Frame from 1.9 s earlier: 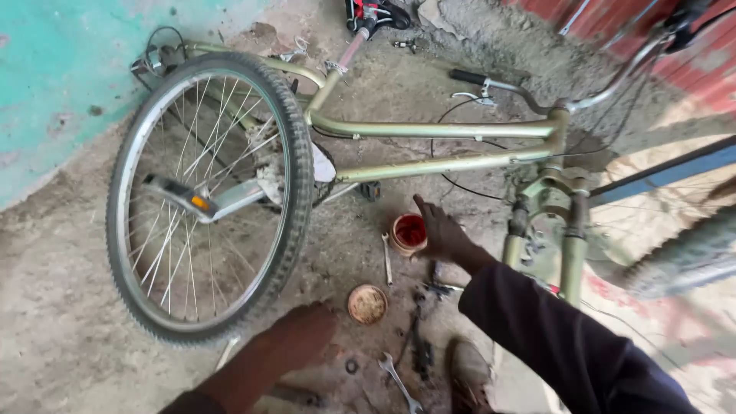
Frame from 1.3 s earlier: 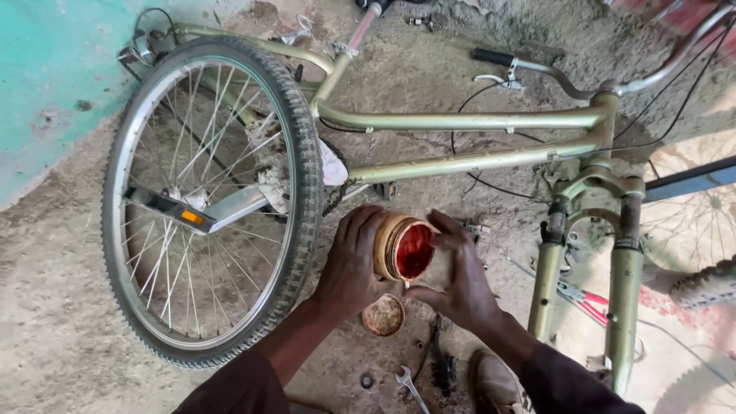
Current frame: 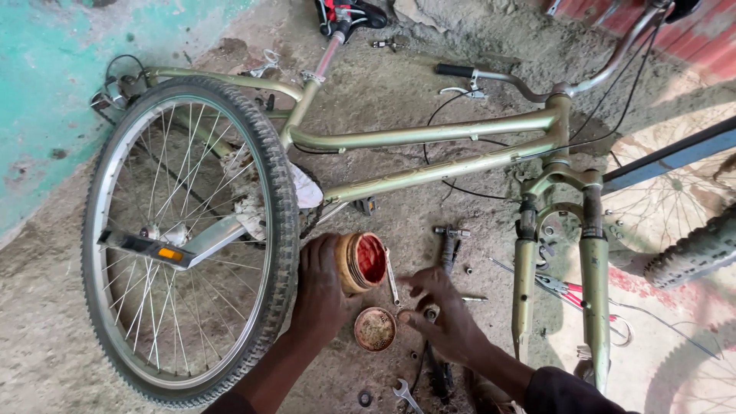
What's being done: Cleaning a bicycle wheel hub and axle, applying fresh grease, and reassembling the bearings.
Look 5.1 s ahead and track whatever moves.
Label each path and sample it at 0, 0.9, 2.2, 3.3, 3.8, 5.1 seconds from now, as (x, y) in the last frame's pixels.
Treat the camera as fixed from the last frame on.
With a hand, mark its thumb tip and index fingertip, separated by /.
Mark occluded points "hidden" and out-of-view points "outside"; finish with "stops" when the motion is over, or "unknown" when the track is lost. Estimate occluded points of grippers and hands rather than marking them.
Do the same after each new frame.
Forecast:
open jar of red grease: (361, 261) (420, 243) (430, 298) stops
left hand: (366, 295)/(338, 234) (356, 337)/(350, 300) outside outside outside outside
right hand: (407, 316)/(397, 282) (430, 253)/(447, 199) outside/(568, 405) (410, 399)/(392, 366) (410, 320)/(410, 296) (404, 229)/(400, 229)

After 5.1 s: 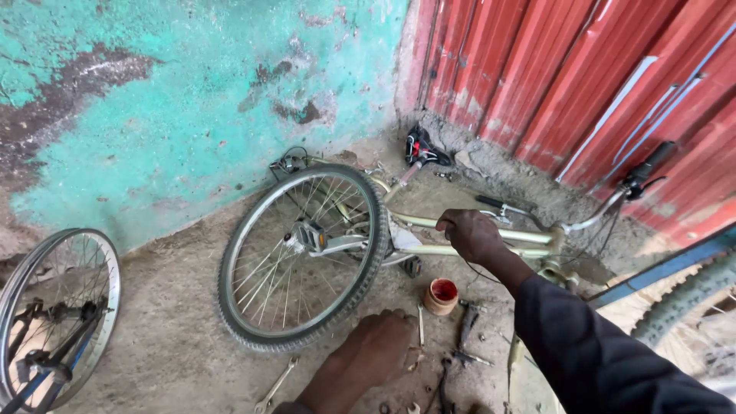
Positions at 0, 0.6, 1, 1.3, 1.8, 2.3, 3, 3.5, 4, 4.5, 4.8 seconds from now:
stained white rag: (404, 238) (412, 224) (419, 185) (432, 294) (367, 272) (377, 257) (378, 257) (361, 258) (396, 250) (381, 256) (407, 241)
left hand: (414, 351)/(397, 342) (382, 329)/(379, 318) (406, 301)/(403, 294) (418, 261)/(425, 261) (432, 269)/(438, 273) (386, 283)/(390, 285) (391, 290)/(393, 288) (378, 297)/(379, 294) stops
right hand: (445, 226)/(442, 231) (414, 238)/(418, 227) (440, 192)/(436, 190) (424, 245)/(417, 238) (409, 248)/(392, 219) (400, 286)/(382, 269) (420, 239)/(393, 227) (388, 276)/(376, 259) (402, 249)/(389, 233) (398, 258)/(394, 257) (409, 230)/(407, 234)

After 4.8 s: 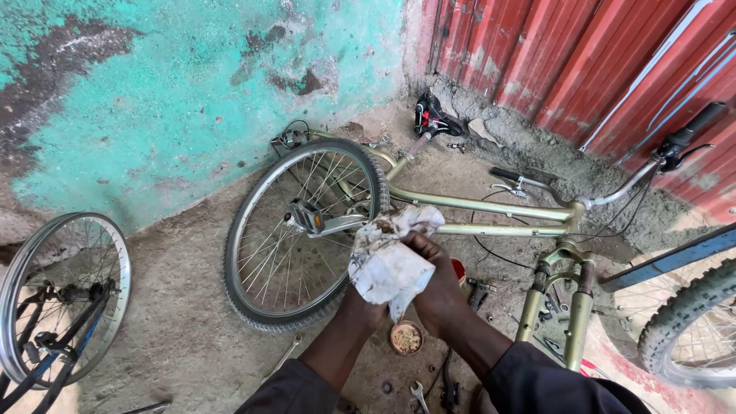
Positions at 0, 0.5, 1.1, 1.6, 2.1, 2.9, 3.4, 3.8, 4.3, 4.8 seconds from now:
stained white rag: (389, 259) (350, 257) (350, 248) (341, 261) (374, 262) (399, 263) (392, 287) (382, 412) (333, 387) (338, 391)
left hand: (371, 304)/(371, 295) (373, 307)/(373, 295) (371, 304)/(371, 289) (377, 316)/(377, 300) (381, 324)/(382, 306) (395, 309)/(393, 281) (310, 317)/(305, 309) (306, 317)/(298, 304) (276, 308)/(261, 295) (277, 310)/(266, 299)
right hand: (393, 244)/(391, 248) (371, 278)/(366, 275) (492, 225)/(403, 201) (384, 278)/(356, 227) (391, 248)/(390, 243) (409, 246)/(407, 248) (399, 300)/(404, 276) (358, 382)/(378, 402) (325, 364)/(327, 353) (333, 367)/(334, 362)

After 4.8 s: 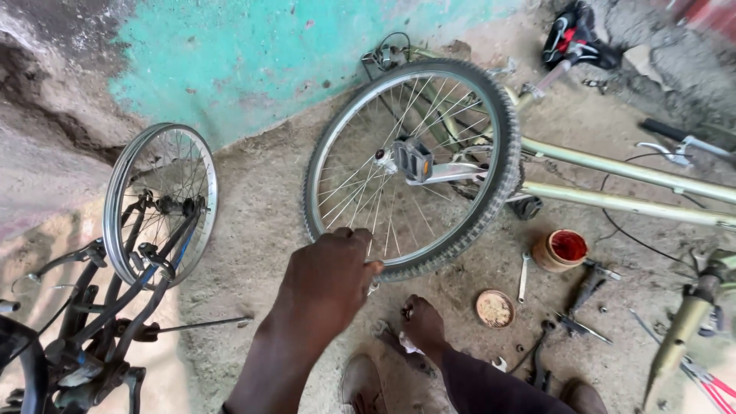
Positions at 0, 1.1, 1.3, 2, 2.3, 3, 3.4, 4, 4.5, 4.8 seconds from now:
stained white rag: (408, 342) (638, 278) (601, 211) (530, 202) (544, 208) (577, 173) (568, 179) (635, 215) (554, 240) (540, 245)
left hand: (375, 268)/(362, 251) (520, 249)/(515, 225) (522, 231)/(530, 195) (531, 211)/(518, 198) (570, 279)/(564, 264) (655, 389)/(645, 365) (656, 383)/(648, 356) (627, 319)/(594, 302) (575, 225)/(576, 212) (589, 246)/(577, 225)
right hand: (406, 317)/(407, 312) (657, 245)/(667, 219) (651, 203)/(624, 170) (595, 223)/(562, 219) (549, 264)/(517, 243) (610, 188)/(591, 170) (563, 210)/(587, 162) (545, 223)/(596, 178) (569, 261)/(603, 229) (575, 270)/(603, 242)

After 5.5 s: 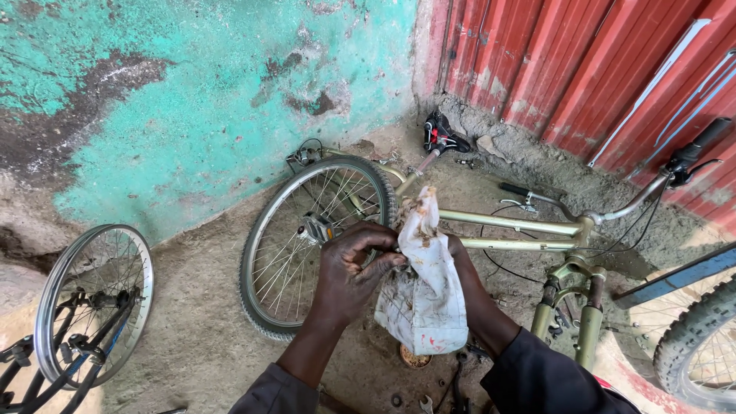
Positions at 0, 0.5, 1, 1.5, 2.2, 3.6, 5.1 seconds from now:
stained white rag: (424, 279) (430, 269) (443, 257) (454, 251) (440, 237) (415, 234) (440, 228)
small metal cone nut: (400, 263) (401, 244) (409, 254) (401, 255) (391, 246) hidden (393, 245)
left hand: (401, 254)/(400, 247) (397, 249)/(402, 235) (400, 257)/(409, 243) (396, 259)/(393, 240) (389, 251)/(385, 234) (384, 247)/(379, 236) (386, 248)/(389, 236)
right hand: (462, 297)/(471, 278) (462, 297)/(467, 283) (463, 294)/(464, 285) (465, 290)/(463, 285) (467, 282)/(460, 282) (405, 261)/(395, 250) (435, 241)/(437, 242)

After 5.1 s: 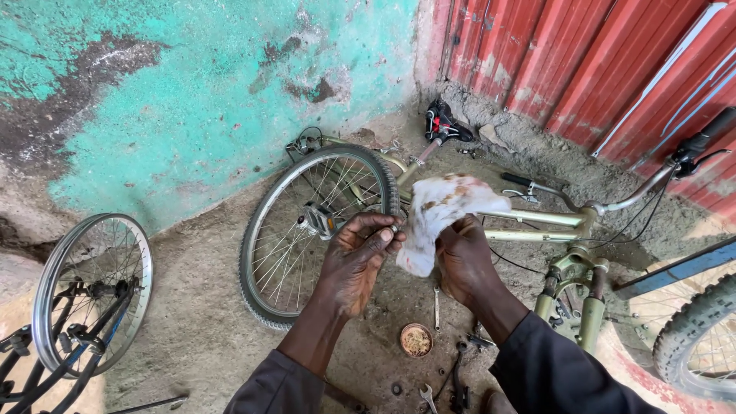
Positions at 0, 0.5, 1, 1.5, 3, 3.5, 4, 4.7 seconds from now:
stained white rag: (440, 213) (419, 233) (421, 230) (432, 247) (425, 251) (447, 227) (430, 252) (454, 245)
small metal cone nut: (393, 229) (399, 232) (407, 238) (417, 244) (402, 232) (392, 228) (377, 219) hidden
left hand: (386, 232)/(390, 220) (389, 232)/(383, 218) (403, 243)/(387, 228) (408, 246)/(396, 228) (394, 235)/(400, 216) (383, 231)/(392, 217) (369, 220)/(377, 212) (262, 246)/(259, 229)
right hand: (435, 226)/(438, 227) (412, 232)/(406, 227) (409, 226)/(414, 247) (432, 211)/(432, 224) (432, 223)/(416, 216) (449, 212)/(438, 206) (444, 218)/(431, 219) (464, 210)/(451, 222)

